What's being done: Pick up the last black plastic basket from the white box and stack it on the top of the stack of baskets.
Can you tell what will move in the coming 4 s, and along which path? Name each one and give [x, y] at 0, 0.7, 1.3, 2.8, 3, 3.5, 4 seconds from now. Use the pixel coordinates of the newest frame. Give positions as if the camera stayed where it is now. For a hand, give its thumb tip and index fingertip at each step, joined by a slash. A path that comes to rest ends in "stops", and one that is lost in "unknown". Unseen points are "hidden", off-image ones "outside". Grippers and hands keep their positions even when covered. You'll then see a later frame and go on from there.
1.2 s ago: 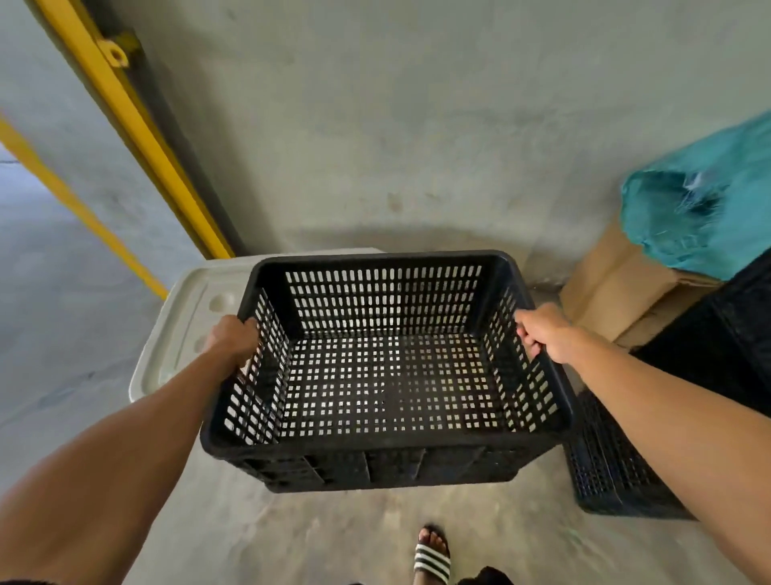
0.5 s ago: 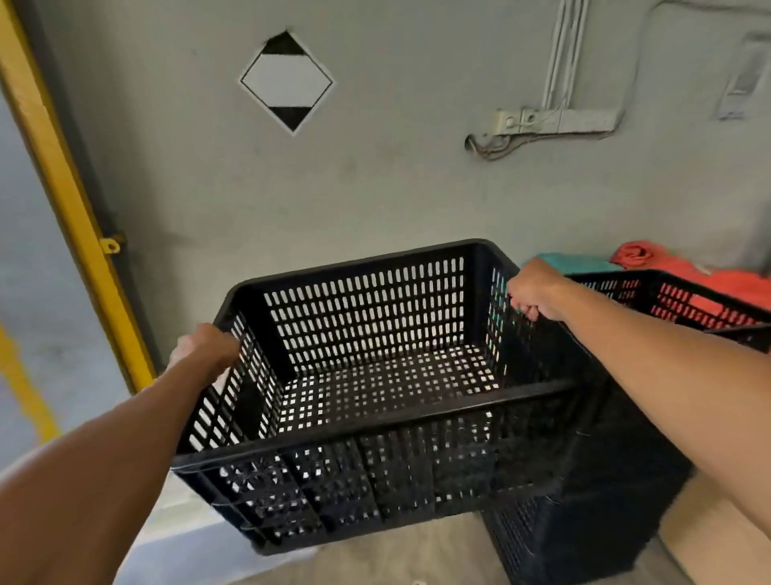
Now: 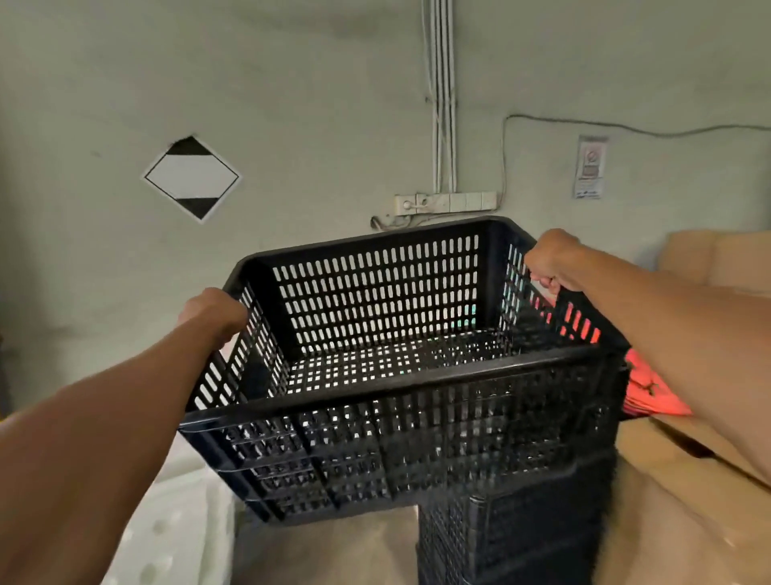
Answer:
black plastic basket: [404, 374] [538, 318] [535, 310] [598, 304] [593, 305] [590, 304] [569, 314]
left hand: [227, 315]/[230, 329] [410, 269]/[415, 274] [431, 265]/[437, 273] [576, 274]/[547, 282] [578, 273]/[544, 282] [581, 219]/[541, 235] [559, 267]/[518, 283]
right hand: [544, 270]/[534, 269] [634, 244]/[629, 251] [587, 247]/[587, 248] [607, 262]/[618, 280] [603, 260]/[612, 280] [614, 205]/[591, 200] [583, 250]/[566, 248]

